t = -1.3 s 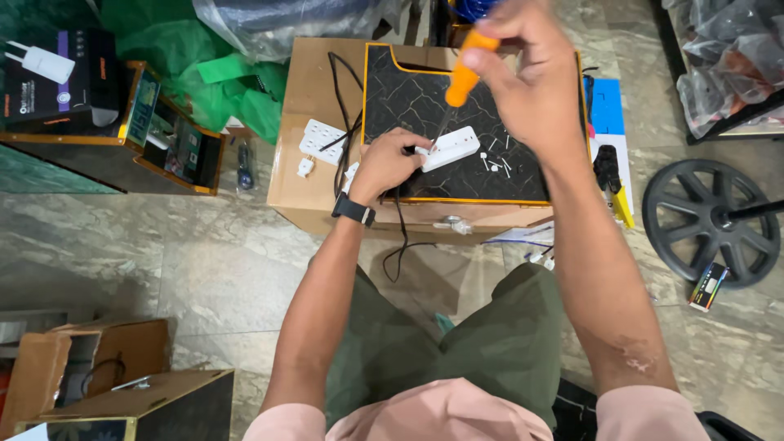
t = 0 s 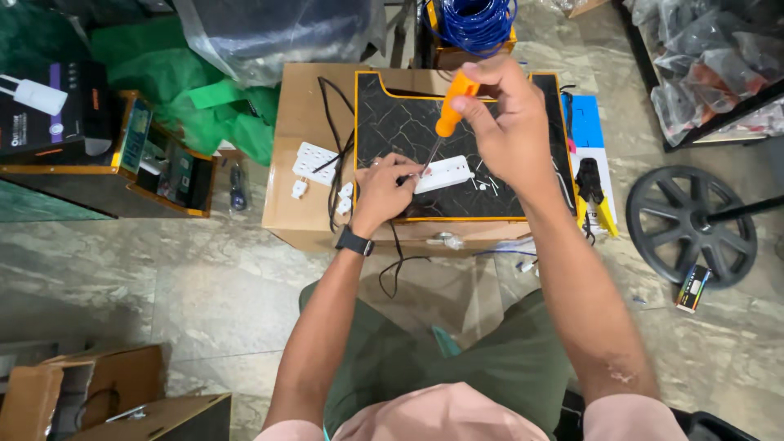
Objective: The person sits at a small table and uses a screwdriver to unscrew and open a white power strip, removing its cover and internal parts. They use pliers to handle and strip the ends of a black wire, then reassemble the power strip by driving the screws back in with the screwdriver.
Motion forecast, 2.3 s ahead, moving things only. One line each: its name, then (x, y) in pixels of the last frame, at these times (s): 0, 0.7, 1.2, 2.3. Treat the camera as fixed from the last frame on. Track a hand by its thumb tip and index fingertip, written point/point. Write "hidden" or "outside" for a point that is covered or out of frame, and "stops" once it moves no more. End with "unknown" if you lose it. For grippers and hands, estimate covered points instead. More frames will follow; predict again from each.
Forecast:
orange-handled screwdriver: (448, 119) (435, 117) (431, 123) (455, 111)
white power strip: (441, 174) (435, 172) (432, 170) (425, 161)
left hand: (414, 180)/(423, 170) (415, 190)/(421, 172) (417, 194)/(413, 164) (414, 184)/(407, 156)
right hand: (452, 97)/(468, 72) (440, 104)/(450, 72) (439, 105)/(445, 86) (453, 89)/(492, 62)

